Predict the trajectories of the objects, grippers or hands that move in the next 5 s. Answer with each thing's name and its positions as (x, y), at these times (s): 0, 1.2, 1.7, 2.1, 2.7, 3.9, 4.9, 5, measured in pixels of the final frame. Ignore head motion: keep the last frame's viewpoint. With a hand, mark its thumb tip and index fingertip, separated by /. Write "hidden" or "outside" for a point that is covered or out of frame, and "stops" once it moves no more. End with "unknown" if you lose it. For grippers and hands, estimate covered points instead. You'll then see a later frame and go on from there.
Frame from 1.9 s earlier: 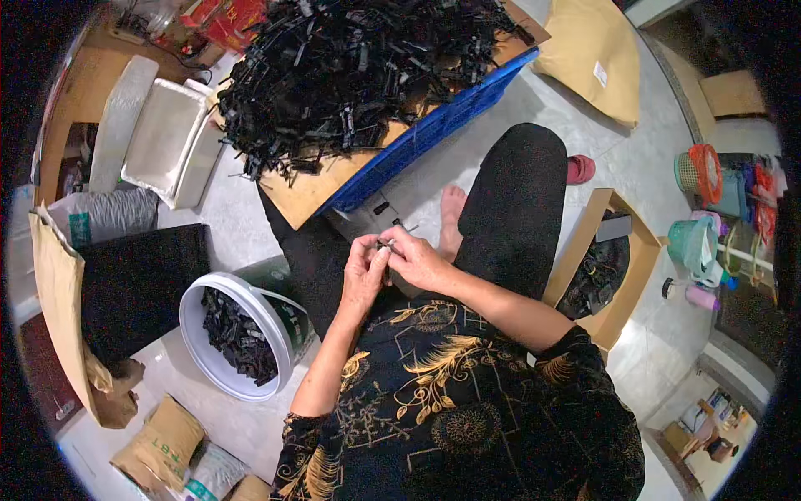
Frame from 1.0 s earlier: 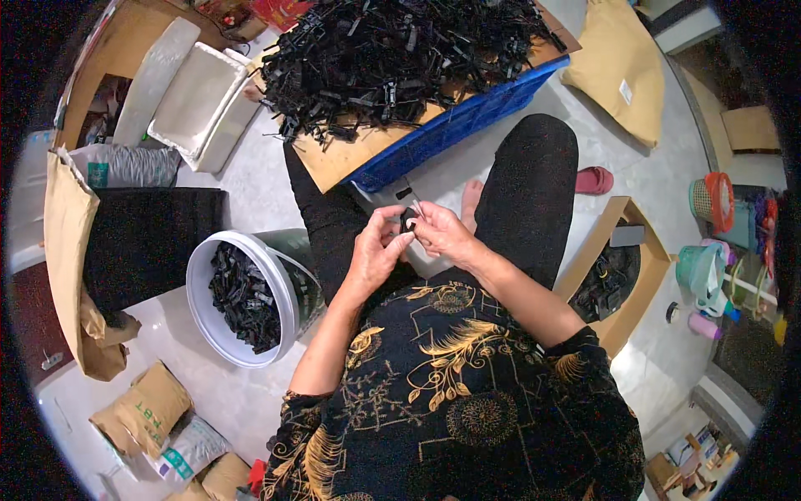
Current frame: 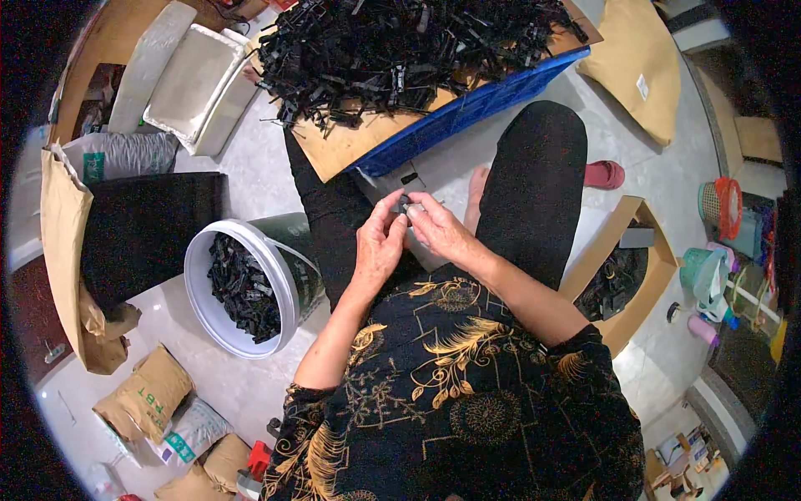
small metal blade: (407, 208) (419, 201) (411, 209) (405, 215) (416, 196) (443, 189) (411, 230) (409, 230)
black plastic clip: (402, 203) (402, 221) (399, 212) (395, 213) (374, 219) (245, 263) hidden hidden
black plastic clip: hidden hidden hidden (427, 196) hidden (431, 192) (391, 229) (394, 229)
left hand: (404, 219)/(402, 194) (398, 224)/(403, 197) (410, 225)/(406, 200) (407, 222)/(401, 207) (386, 213)/(386, 218) (254, 268)/(240, 255) (407, 233)/(394, 216) (409, 234)/(396, 218)
right hand: (410, 213)/(403, 203) (411, 211)/(406, 210) (412, 210)/(411, 219) (407, 217)/(406, 221) (406, 201)/(411, 208) (439, 197)/(447, 200) (418, 228)/(416, 225) (416, 229)/(415, 227)

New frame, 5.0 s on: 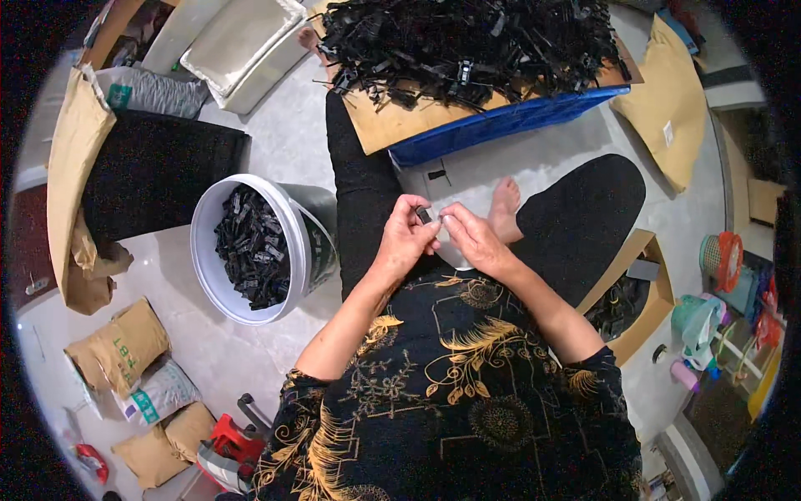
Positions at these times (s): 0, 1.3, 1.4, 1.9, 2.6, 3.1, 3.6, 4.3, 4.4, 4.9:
small metal blade: (439, 219) (457, 203) (458, 201) (458, 201) (436, 207) (426, 205) (436, 193) (448, 179) (450, 182) (448, 195)
black plastic clip: (424, 215) (414, 204) (419, 212) (443, 223) (433, 202) (423, 203) hidden hidden hidden hidden
black plastic clip: (436, 174) (436, 174) (436, 174) (436, 174) (436, 174) (436, 174) (440, 183) (447, 198) (449, 202) (446, 226)
left hand: (439, 223)/(428, 205) (424, 207)/(420, 193) (422, 203)/(421, 188) (445, 223)/(452, 203) (435, 214)/(438, 192) (425, 210)/(428, 191) (428, 204)/(430, 206) (446, 216)/(424, 187) (451, 218)/(429, 183) (451, 250)/(447, 210)
right hand: (447, 219)/(444, 218) (445, 210)/(439, 208) (446, 209)/(440, 206) (447, 215)/(438, 213) (440, 208)/(431, 207) (428, 203)/(422, 206) (439, 190)/(440, 173) (442, 189)/(447, 197) (444, 192)/(446, 201) (446, 223)/(451, 231)

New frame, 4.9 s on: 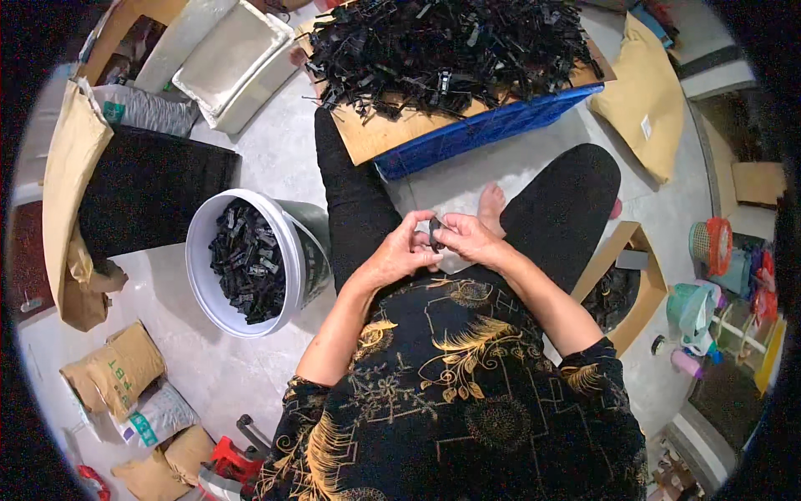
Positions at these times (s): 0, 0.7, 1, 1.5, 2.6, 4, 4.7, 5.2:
small metal blade: (435, 203) (434, 223) (433, 221) hidden (452, 160) hidden hidden hidden
black plastic clip: (434, 232) (428, 220) (429, 217) (421, 217) (431, 185) (409, 178) (398, 72) (390, 66)
left hand: (441, 255)/(434, 216) (435, 230)/(430, 214) (434, 229)/(429, 213) (423, 225)/(416, 206) (442, 200)/(442, 163) (421, 189)/(418, 158) (408, 88)/(405, 70) (395, 82)/(389, 64)
right hand: (434, 229)/(440, 237) (437, 222)/(428, 216) (434, 223)/(426, 215) (428, 222)/(422, 214) (435, 180)/(440, 187) (429, 178)/(425, 175) (414, 78)/(414, 83) (404, 70)/(404, 76)

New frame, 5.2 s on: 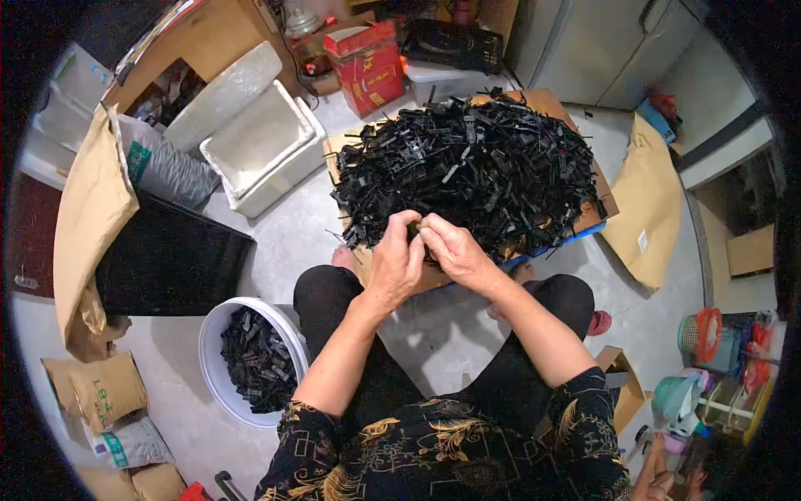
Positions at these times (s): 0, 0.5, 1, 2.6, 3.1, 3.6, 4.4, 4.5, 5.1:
small metal blade: hidden hidden hidden hidden (476, 166) (472, 168) (449, 173) (449, 173) (490, 149)
black plastic clip: hidden hidden (419, 170) (436, 174) (425, 172) (448, 195) (447, 168) (447, 169) (423, 157)
left hand: (416, 240)/(413, 220) (252, 358)/(246, 340) (410, 199)/(392, 155) (440, 184)/(441, 161) (425, 173)/(427, 143) (446, 191)/(460, 169) (444, 179)/(447, 149) (444, 180)/(448, 150) (427, 169)/(429, 137)
right hand: (427, 233)/(425, 235) (450, 156)/(451, 149) (439, 182)/(435, 176) (451, 180)/(447, 175) (461, 175)/(456, 175) (456, 184)/(447, 179) (454, 174)/(441, 167) (453, 174)/(440, 165) (481, 151)/(478, 143)

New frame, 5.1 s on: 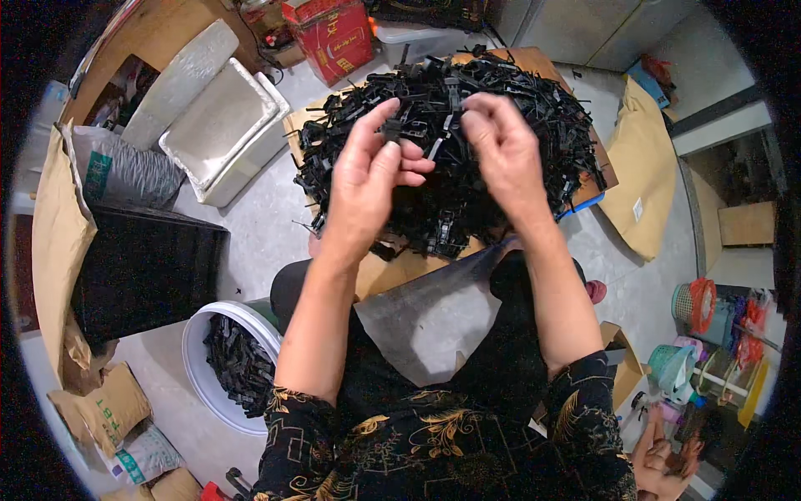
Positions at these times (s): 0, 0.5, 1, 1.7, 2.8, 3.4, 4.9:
small metal blade: (475, 116) (509, 95) (554, 88) (484, 127) (433, 160) (433, 164) (441, 136)
black plastic clip: (392, 133) (390, 178) (413, 210) hidden hidden hidden hidden
black plastic clip: hidden hidden hidden (413, 137) (420, 156) (422, 161) hidden
left hand: (398, 146)/(398, 107) (380, 137)/(393, 149) (432, 167)/(440, 153) (425, 155)/(401, 111) (438, 172)/(430, 137) (434, 179)/(428, 150) (372, 145)/(374, 114)
right hand: (464, 120)/(461, 109) (490, 96)/(488, 97) (532, 88)/(525, 91) (469, 132)/(459, 131) (443, 164)/(437, 168) (442, 170)/(438, 171) (421, 146)/(422, 149)

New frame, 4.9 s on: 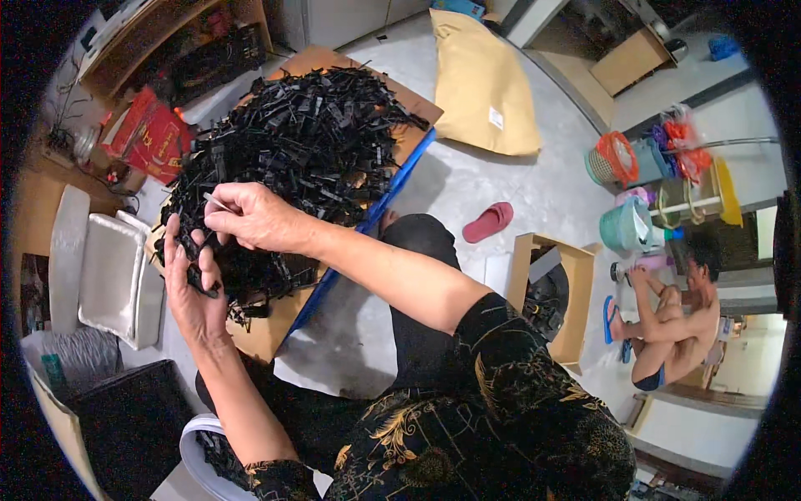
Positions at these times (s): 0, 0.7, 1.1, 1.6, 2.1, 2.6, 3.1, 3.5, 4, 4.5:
small metal blade: (218, 203) (229, 195) (219, 216) (218, 221) (212, 231) (246, 172) (283, 122) (268, 147) (248, 185) (229, 228)
black plastic clip: hidden (228, 233) (210, 225) (214, 219) (209, 238) hidden hidden hidden hidden hidden
black plastic clip: hidden hidden hidden hidden hidden hidden hidden (205, 224) (199, 231) (221, 232)
left hand: (180, 246)/(174, 217) (228, 237)/(216, 205) (219, 237)/(205, 212) (221, 231)/(207, 207) (212, 246)/(199, 218) (181, 434)/(167, 421) (197, 438)/(180, 430) (197, 250)/(189, 214) (211, 232)/(193, 211) (236, 237)/(213, 219)
right hand: (207, 223)/(212, 223) (219, 220)/(220, 218) (219, 209)/(215, 212) (219, 223)/(211, 216) (214, 233)/(201, 222) (297, 136)/(310, 126) (279, 141)/(288, 144) (239, 221)/(236, 217) (240, 217)/(236, 208) (231, 227)/(236, 228)

